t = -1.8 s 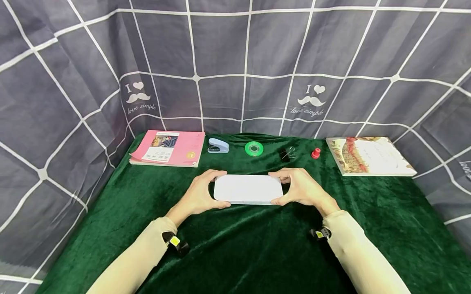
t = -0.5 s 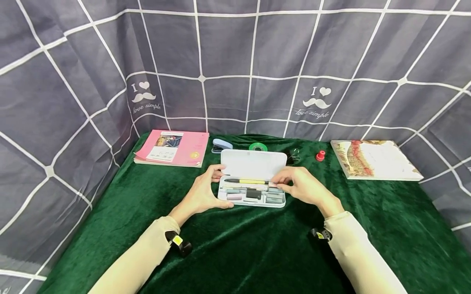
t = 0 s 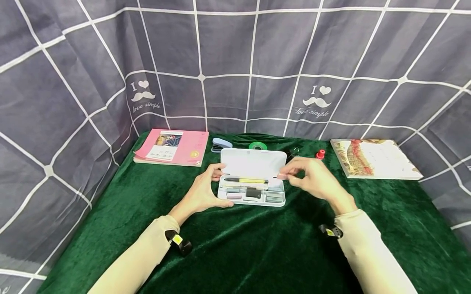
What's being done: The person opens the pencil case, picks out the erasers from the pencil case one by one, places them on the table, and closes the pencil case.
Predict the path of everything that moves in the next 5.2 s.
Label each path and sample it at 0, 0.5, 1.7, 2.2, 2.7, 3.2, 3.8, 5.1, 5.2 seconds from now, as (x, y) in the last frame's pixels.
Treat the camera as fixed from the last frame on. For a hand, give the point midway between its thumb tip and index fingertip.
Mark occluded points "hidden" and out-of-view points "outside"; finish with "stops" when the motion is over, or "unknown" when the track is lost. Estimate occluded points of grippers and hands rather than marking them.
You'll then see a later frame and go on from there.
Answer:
peach-pink eraser: (283, 176) (335, 180) (343, 188) stops
light blue rounded eraser: (274, 189) (274, 189) (274, 189) (273, 187) (289, 176) (341, 192) (347, 203) stops
right hand: (287, 175) (338, 180) (287, 180) (276, 188) (293, 174) (343, 191) (347, 206) (268, 197) (269, 199)

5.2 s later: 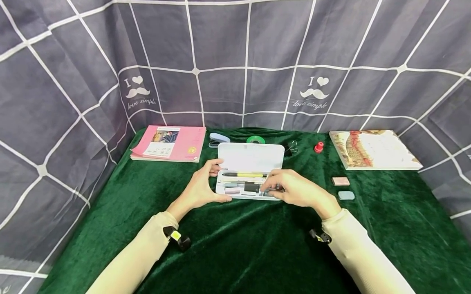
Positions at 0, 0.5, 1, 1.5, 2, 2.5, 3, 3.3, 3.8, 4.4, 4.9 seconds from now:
gray-green eraser: (270, 189) (271, 186) (308, 167) (308, 179) stops
teal-blue rectangular eraser: (272, 194) (272, 194) (272, 194) (272, 194) (272, 194) (272, 194) (270, 192) (281, 179) (313, 185) (312, 193) (314, 194)
right hand: (267, 193) (275, 184) (310, 166) (307, 179) (302, 170) (281, 182) (273, 193) (286, 179) (315, 186) (314, 195) (305, 180)

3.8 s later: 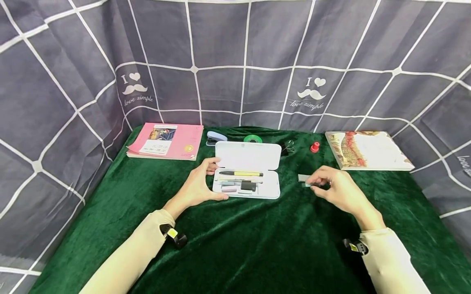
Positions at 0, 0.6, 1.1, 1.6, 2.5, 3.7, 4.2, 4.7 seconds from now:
black eraser: (248, 186) (248, 186) (248, 186) (248, 186) (277, 171) (349, 216) stops
right hand: (311, 186) (310, 194) (301, 180) (254, 176) (280, 171) (347, 219) (317, 187) (258, 177)

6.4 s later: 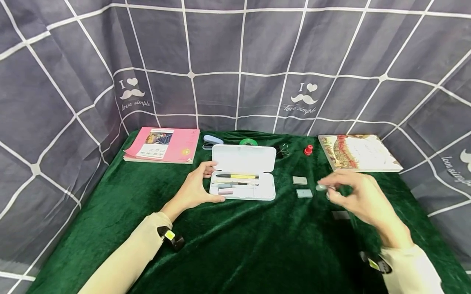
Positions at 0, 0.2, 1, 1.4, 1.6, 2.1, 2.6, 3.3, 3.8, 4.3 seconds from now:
white eraser: (322, 188) (334, 210) (348, 234) stops
light blue curved eraser: (224, 185) (224, 185) (224, 185) (224, 185) (224, 185) (224, 185) (224, 185) (299, 179) (309, 207) (309, 212)
right hand: (326, 188) (340, 210) (348, 237) (318, 195) (281, 174) (228, 182) (226, 185) (304, 184) (313, 208) (310, 214)

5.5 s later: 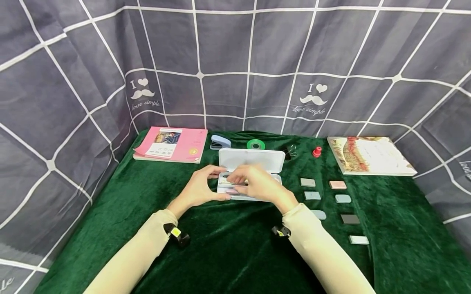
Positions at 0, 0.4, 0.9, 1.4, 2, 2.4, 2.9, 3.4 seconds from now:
lilac-pink eraser: (232, 191) (232, 191) (270, 177) (319, 203) (326, 233) (326, 237) (327, 236) hidden
right hand: (233, 185) (233, 191) (273, 179) (322, 204) (326, 236) (325, 240) (301, 175) (283, 166)

